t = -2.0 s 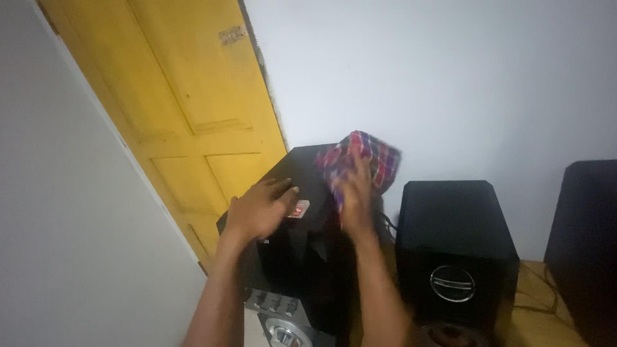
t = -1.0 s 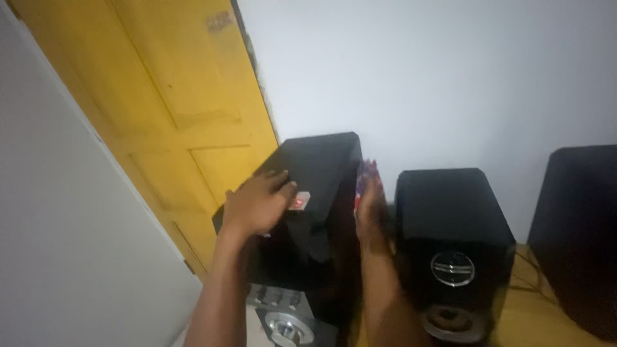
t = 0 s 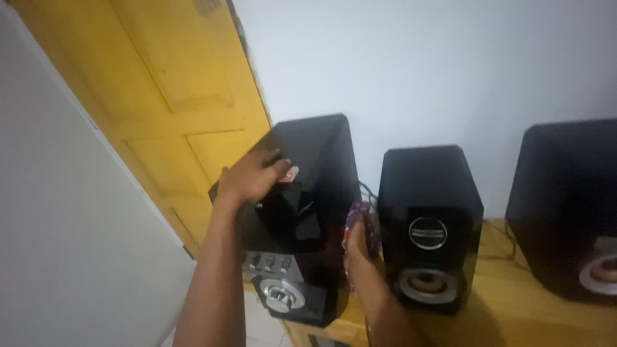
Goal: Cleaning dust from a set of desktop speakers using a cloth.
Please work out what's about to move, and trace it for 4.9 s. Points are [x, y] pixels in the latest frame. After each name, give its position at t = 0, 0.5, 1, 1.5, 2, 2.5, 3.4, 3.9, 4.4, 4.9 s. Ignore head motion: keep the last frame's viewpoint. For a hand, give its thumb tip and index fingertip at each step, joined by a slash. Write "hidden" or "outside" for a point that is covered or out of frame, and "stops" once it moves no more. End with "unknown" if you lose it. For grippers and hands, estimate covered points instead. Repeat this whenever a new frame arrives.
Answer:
red and purple plaid cloth: [361, 227] [346, 216] [335, 171] [348, 212] [357, 227] [354, 208] [366, 168] [312, 151] [277, 150] [284, 116]
left hand: [287, 161]/[278, 150] [297, 158]/[286, 151] [296, 157]/[282, 146] [298, 162]/[284, 148] [299, 165]/[287, 149] [301, 164]/[288, 146] [290, 170]/[275, 142] [251, 148]/[242, 136] [231, 172]/[213, 154] [235, 179]/[213, 159]
right hand: [363, 206]/[356, 213] [340, 228]/[347, 212] [318, 187]/[326, 168] [339, 203]/[342, 195] [351, 213]/[344, 226] [348, 232]/[348, 216] [376, 163]/[368, 149] [329, 185]/[313, 179] [292, 163]/[278, 160] [274, 133]/[283, 137]

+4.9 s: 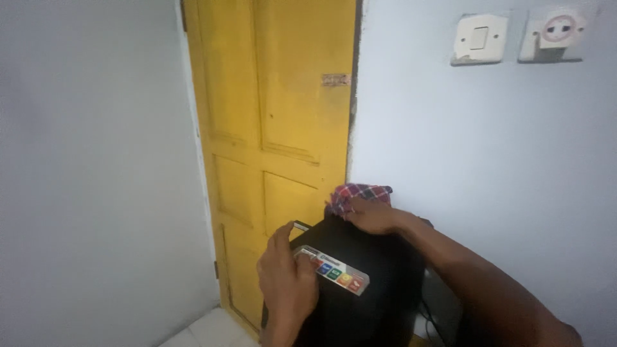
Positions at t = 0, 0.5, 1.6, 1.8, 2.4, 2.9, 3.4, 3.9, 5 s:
red and purple plaid cloth: [359, 199] [360, 196] [391, 225] [384, 241] [380, 249] [369, 264] [365, 255] [354, 247] [313, 215]
left hand: [298, 254]/[285, 226] [293, 257]/[275, 229] [291, 260]/[267, 231] [291, 261]/[266, 230] [291, 260]/[269, 229] [291, 259]/[271, 229] [285, 253]/[268, 233] [281, 246]/[271, 232] [270, 259]/[248, 233]
right hand: [345, 213]/[350, 216] [339, 212]/[323, 199] [388, 223]/[383, 220] [385, 250]/[389, 255] [381, 259]/[396, 259] [383, 285]/[384, 284] [367, 287]/[377, 293] [357, 282]/[353, 282] [309, 243]/[309, 241]

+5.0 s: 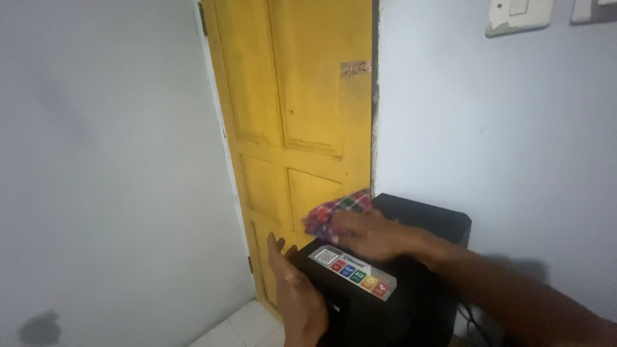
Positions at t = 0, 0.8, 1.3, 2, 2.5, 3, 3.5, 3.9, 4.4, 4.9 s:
red and purple plaid cloth: [336, 216] [337, 253] [389, 273] [383, 244] [393, 275] [373, 239] [343, 251] [356, 234] [404, 216] [397, 206]
left hand: [291, 265]/[270, 236] [293, 267]/[273, 234] [296, 270]/[276, 232] [296, 266]/[278, 236] [293, 272]/[275, 236] [294, 281]/[273, 234] [287, 291]/[269, 237] [300, 289]/[274, 238] [311, 264]/[271, 240] [315, 273]/[275, 236]
right hand: [333, 245]/[333, 243] [373, 292]/[364, 293] [426, 307]/[430, 312] [396, 261]/[377, 257] [399, 301]/[432, 308] [331, 234]/[340, 235] [331, 268]/[325, 258] [332, 245]/[321, 239] [381, 206]/[387, 207] [374, 207]/[365, 191]

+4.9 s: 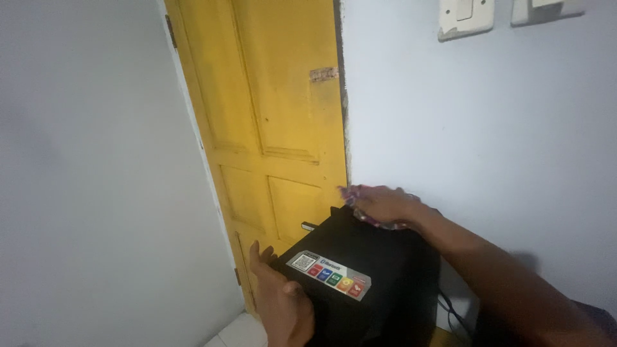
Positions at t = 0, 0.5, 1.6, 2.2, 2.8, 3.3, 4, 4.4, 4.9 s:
red and purple plaid cloth: [374, 205] [398, 219] [380, 237] [390, 232] [393, 232] [375, 271] [397, 266] [397, 262] [418, 227]
left hand: [290, 277]/[253, 244] [296, 276]/[255, 247] [306, 268]/[260, 249] [304, 265]/[260, 247] [300, 272]/[262, 246] [298, 262]/[266, 247] [296, 266]/[266, 247] [294, 262]/[266, 248] [295, 275]/[265, 249]
right hand: [351, 208]/[343, 192] [378, 210]/[374, 197] [377, 240]/[375, 234] [384, 224]/[382, 213] [388, 254]/[381, 228] [354, 291]/[347, 253] [373, 281]/[380, 266] [375, 286]/[384, 251] [405, 209]/[409, 221]

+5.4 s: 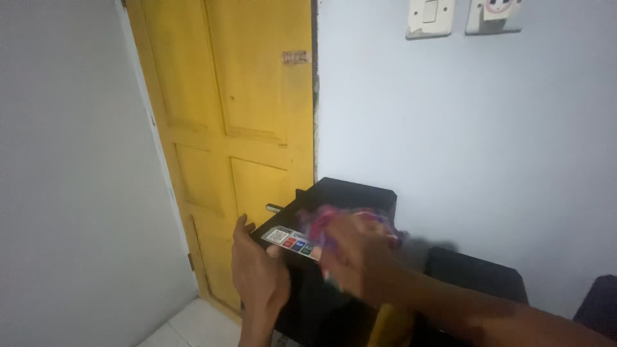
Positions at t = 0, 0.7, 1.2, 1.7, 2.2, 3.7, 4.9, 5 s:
red and purple plaid cloth: [345, 229] [330, 193] [332, 207] [287, 235] [309, 238] [296, 215] [367, 196] [360, 201]
left hand: [272, 245]/[241, 220] [280, 238]/[244, 221] [271, 238]/[236, 222] [243, 272]/[215, 226] [245, 274]/[217, 226] [267, 253]/[230, 221] [276, 235]/[232, 224] [277, 238]/[234, 221]
right hand: [319, 254]/[321, 232] [301, 196]/[304, 185] [321, 220]/[311, 199] [282, 256]/[266, 230] [318, 274]/[309, 265] [292, 229]/[277, 214] [346, 203]/[338, 184] [329, 220]/[321, 197]

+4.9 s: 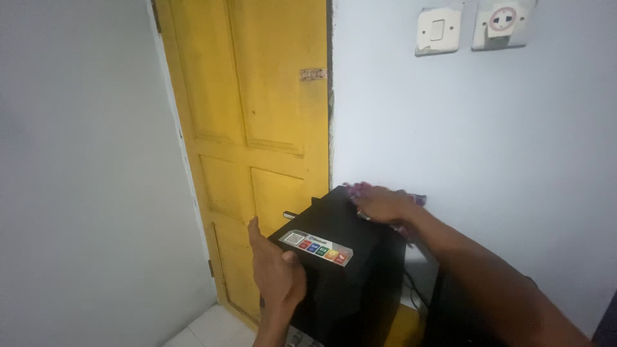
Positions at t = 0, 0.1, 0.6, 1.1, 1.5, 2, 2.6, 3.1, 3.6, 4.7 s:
red and purple plaid cloth: [380, 200] [373, 205] [388, 210] [341, 239] [370, 201] [307, 220] [359, 197] [326, 212] [334, 204] [373, 225]
left hand: [292, 234]/[252, 223] [293, 236]/[254, 220] [294, 236]/[255, 221] [288, 236]/[250, 223] [290, 240]/[253, 227] [289, 245]/[250, 225] [290, 240]/[250, 227] [290, 242]/[250, 226] [295, 244]/[254, 228] [277, 236]/[270, 226]
right hand: [359, 207]/[351, 189] [343, 223]/[334, 201] [370, 216]/[362, 210] [335, 260]/[333, 255] [359, 202]/[358, 201] [291, 225]/[288, 215] [342, 190]/[342, 185] [307, 197]/[303, 202] [310, 197]/[310, 203] [351, 228]/[354, 228]

